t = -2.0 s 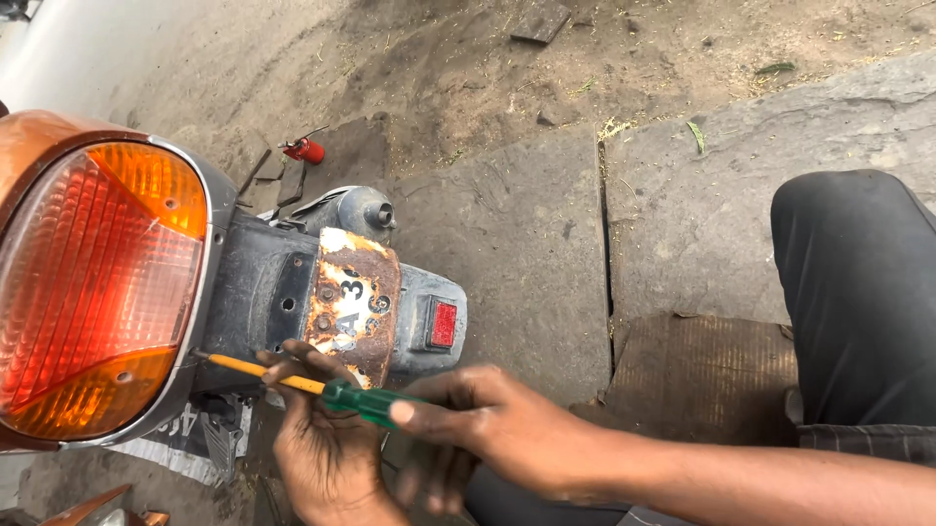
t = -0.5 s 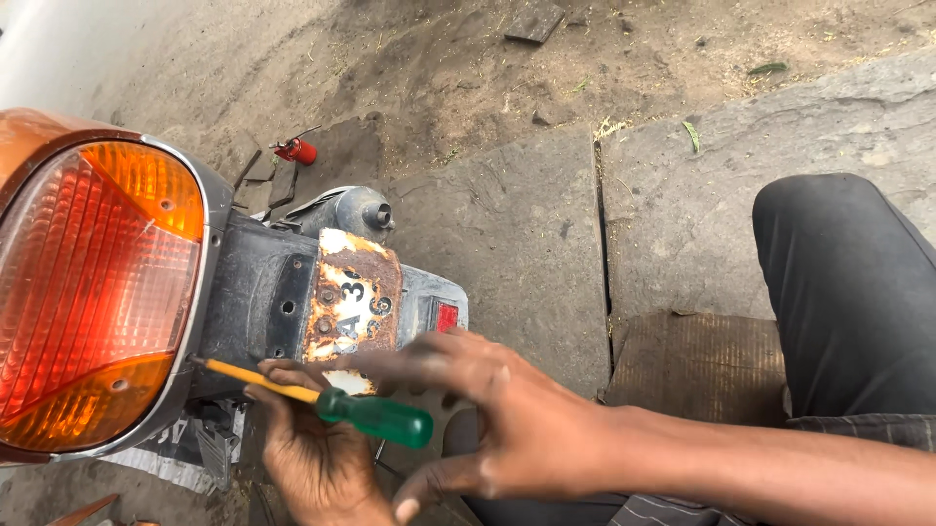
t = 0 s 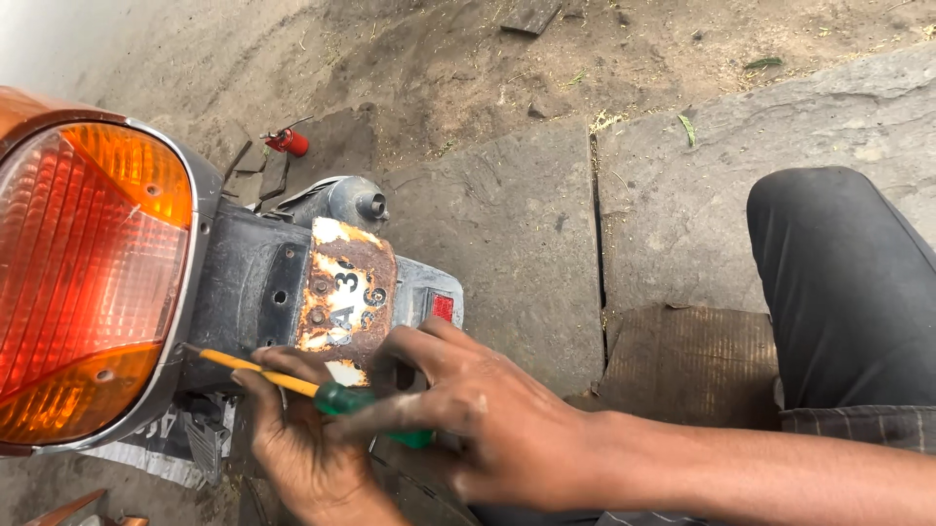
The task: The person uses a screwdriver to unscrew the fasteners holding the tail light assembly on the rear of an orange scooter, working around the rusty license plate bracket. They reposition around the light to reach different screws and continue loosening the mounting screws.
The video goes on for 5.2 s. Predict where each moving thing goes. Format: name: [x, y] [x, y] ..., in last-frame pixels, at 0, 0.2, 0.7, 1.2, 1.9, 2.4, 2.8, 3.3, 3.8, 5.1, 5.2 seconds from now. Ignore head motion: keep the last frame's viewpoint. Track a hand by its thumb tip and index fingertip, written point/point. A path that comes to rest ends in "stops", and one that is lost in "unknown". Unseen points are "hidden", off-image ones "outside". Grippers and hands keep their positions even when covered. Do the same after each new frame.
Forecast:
green-handled screwdriver with yellow shaft: [309, 389] [301, 384] [283, 391] [267, 404] [282, 394] [295, 398] [293, 402] [296, 401] [296, 403] [273, 407] [275, 408]
left hand: [236, 382]/[262, 351] [242, 378]/[257, 350] [225, 381]/[237, 354] [214, 387]/[236, 366] [235, 385]/[247, 357] [228, 389]/[261, 368] [233, 385]/[260, 369] [235, 384]/[256, 370] [233, 386]/[255, 371] [218, 395]/[226, 374] [217, 395]/[227, 369]
right hand: [416, 453]/[352, 407] [383, 462]/[356, 374] [363, 454]/[339, 428] [365, 509]/[288, 454] [359, 523]/[290, 419] [390, 493]/[315, 455] [371, 487]/[335, 429] [377, 488]/[335, 429] [376, 487]/[338, 426] [369, 495]/[354, 426] [362, 498]/[352, 428]

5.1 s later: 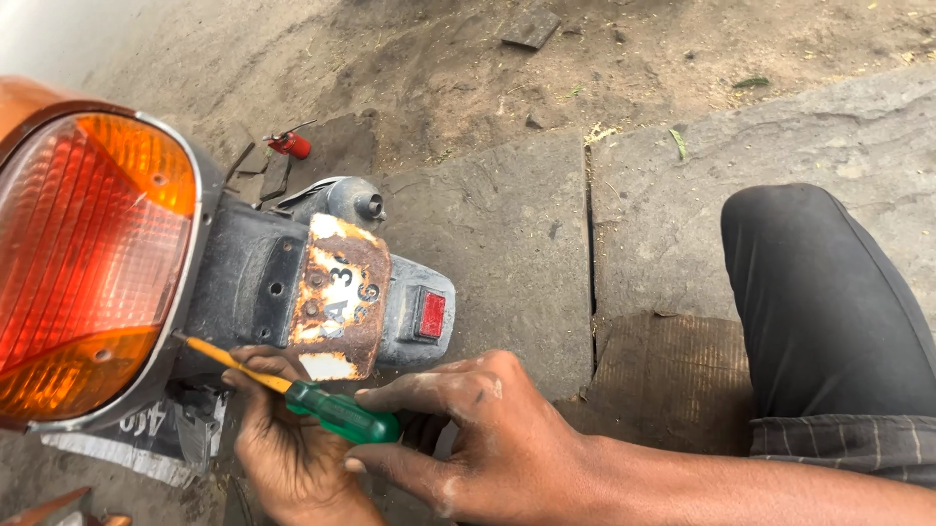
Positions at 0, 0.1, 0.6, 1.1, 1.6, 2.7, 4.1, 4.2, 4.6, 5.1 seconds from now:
green-handled screwdriver with yellow shaft: [285, 387] [286, 388] [285, 389] [245, 405] [243, 397] [246, 414] [205, 438] [212, 437] [167, 420] [164, 437]
left hand: [230, 376]/[240, 355] [229, 375]/[241, 351] [233, 369]/[244, 343] [228, 376]/[249, 358] [232, 385]/[243, 351] [223, 392]/[242, 358] [225, 437]/[120, 407] [228, 435]/[134, 406] [142, 401]/[116, 391] [142, 403]/[121, 398]
right hand: [374, 471]/[364, 406] [368, 474]/[361, 408] [351, 479]/[362, 421] [342, 496]/[283, 467] [340, 460]/[309, 407] [324, 493]/[279, 455] [167, 327]/[192, 348] [159, 320]/[192, 342] [150, 332]/[185, 334] [185, 328]/[201, 331]

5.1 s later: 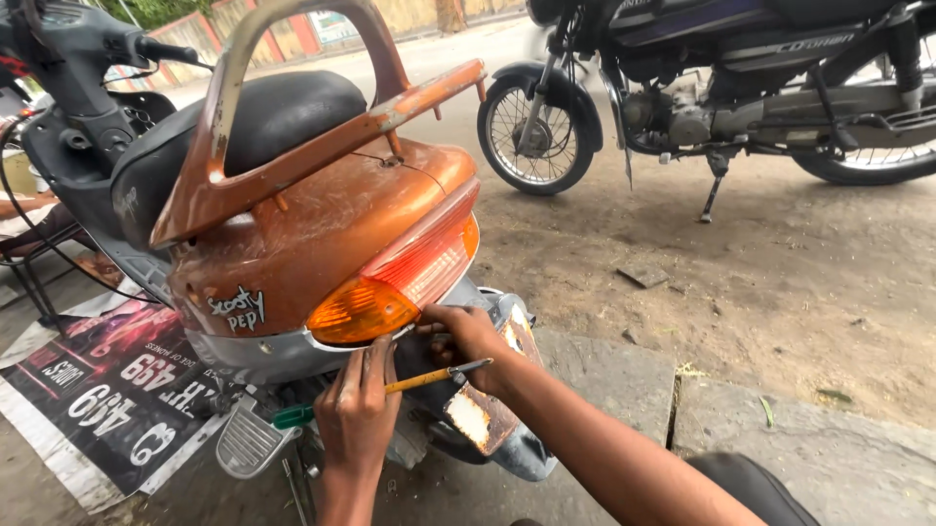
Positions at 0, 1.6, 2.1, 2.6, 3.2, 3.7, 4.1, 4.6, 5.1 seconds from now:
green-handled screwdriver with yellow shaft: [389, 389] hidden [520, 419] [517, 420] [524, 422] [535, 414] [534, 409] [540, 402] [547, 404]
right hand: [424, 311]/[420, 321] [479, 261]/[497, 279] [482, 268]/[499, 286] [484, 268]/[497, 283] [484, 271]/[497, 286] [484, 270]/[498, 287] [484, 274]/[501, 291] [486, 274]/[498, 292] [485, 278]/[496, 297]

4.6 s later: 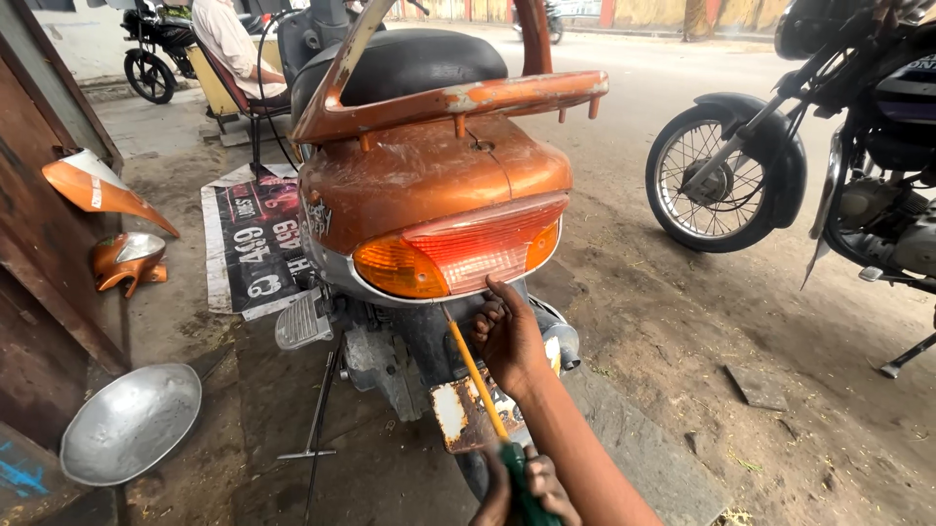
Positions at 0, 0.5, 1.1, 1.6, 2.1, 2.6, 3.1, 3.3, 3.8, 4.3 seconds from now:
green-handled screwdriver with yellow shaft: [494, 418] [499, 424] [499, 424] [494, 426] [494, 415] [471, 421] [484, 420] [481, 419] [486, 420] [498, 432]
left hand: [494, 452]/[532, 458] [499, 461]/[541, 461] [509, 463]/[539, 453] [500, 463]/[530, 449] [484, 457]/[526, 437] [459, 447]/[497, 458] [474, 458]/[519, 444] [470, 464]/[516, 447] [482, 467]/[517, 448] [491, 475]/[528, 462]
right hand: [492, 278]/[498, 300] [491, 281]/[495, 303] [492, 284]/[503, 311] [492, 285]/[506, 317] [484, 325]/[475, 304] [421, 315]/[418, 304] [425, 306]/[412, 307] [425, 306]/[412, 307] [427, 305]/[416, 306] [435, 314]/[420, 318]

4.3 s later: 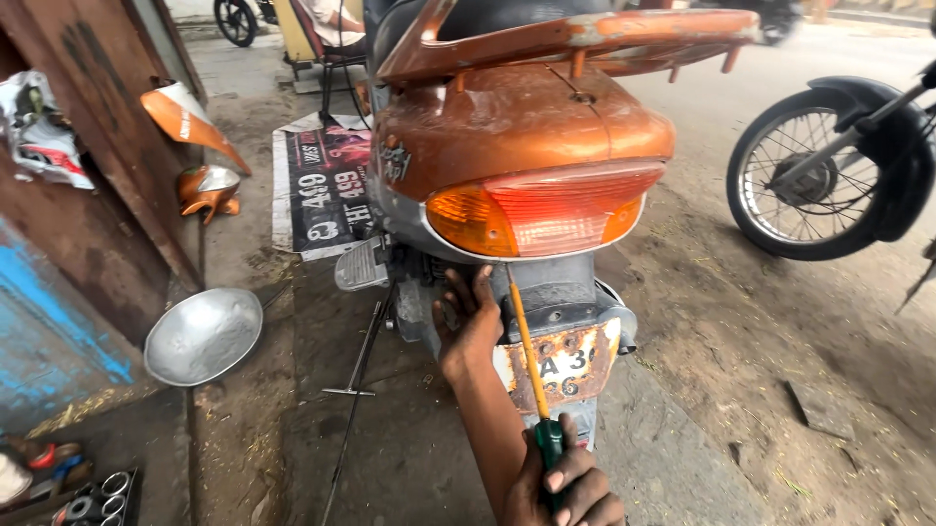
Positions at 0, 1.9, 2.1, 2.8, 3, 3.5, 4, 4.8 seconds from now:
green-handled screwdriver with yellow shaft: [538, 393] hidden [491, 396] [529, 375] [542, 374] [561, 384] [566, 381] [473, 288]
right hand: [487, 267]/[469, 270] [469, 353]/[468, 322] [533, 314]/[528, 307] [533, 290]/[534, 286] [531, 291]/[533, 288] [532, 292]/[536, 289] [531, 289]/[533, 285] [548, 255]/[545, 253]

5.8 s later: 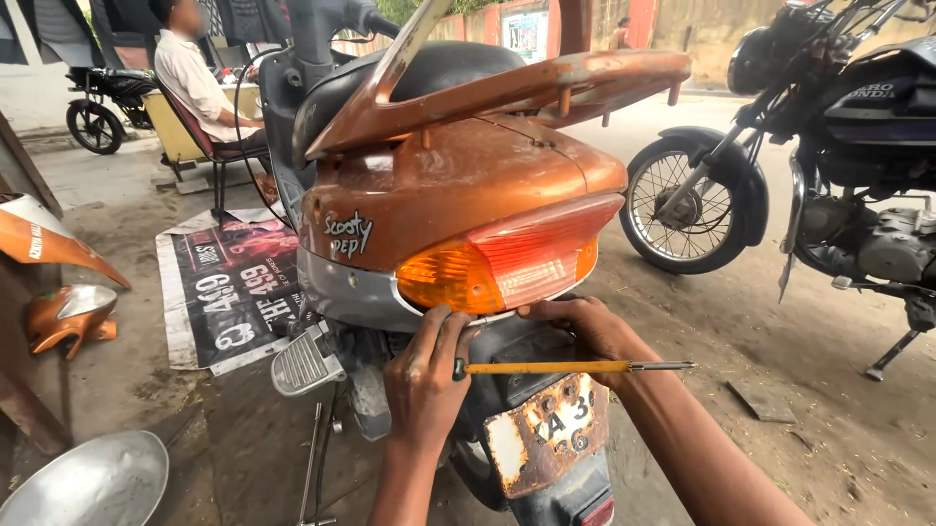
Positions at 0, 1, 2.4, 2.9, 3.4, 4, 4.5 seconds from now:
green-handled screwdriver with yellow shaft: [548, 368] [522, 375] [577, 371] [566, 367] [596, 485] [584, 452] [596, 457]
left hand: [470, 332]/[460, 317] [462, 337]/[456, 324] [469, 342]/[465, 326] [471, 346]/[468, 329] outside/[553, 509] [625, 523]/[585, 478] [631, 515]/[599, 470]
right hand: [535, 312]/[528, 309] [533, 316]/[525, 306] [536, 323]/[526, 312] [540, 325]/[524, 312] [534, 316]/[534, 306] [538, 324]/[536, 308] [533, 332]/[533, 313]

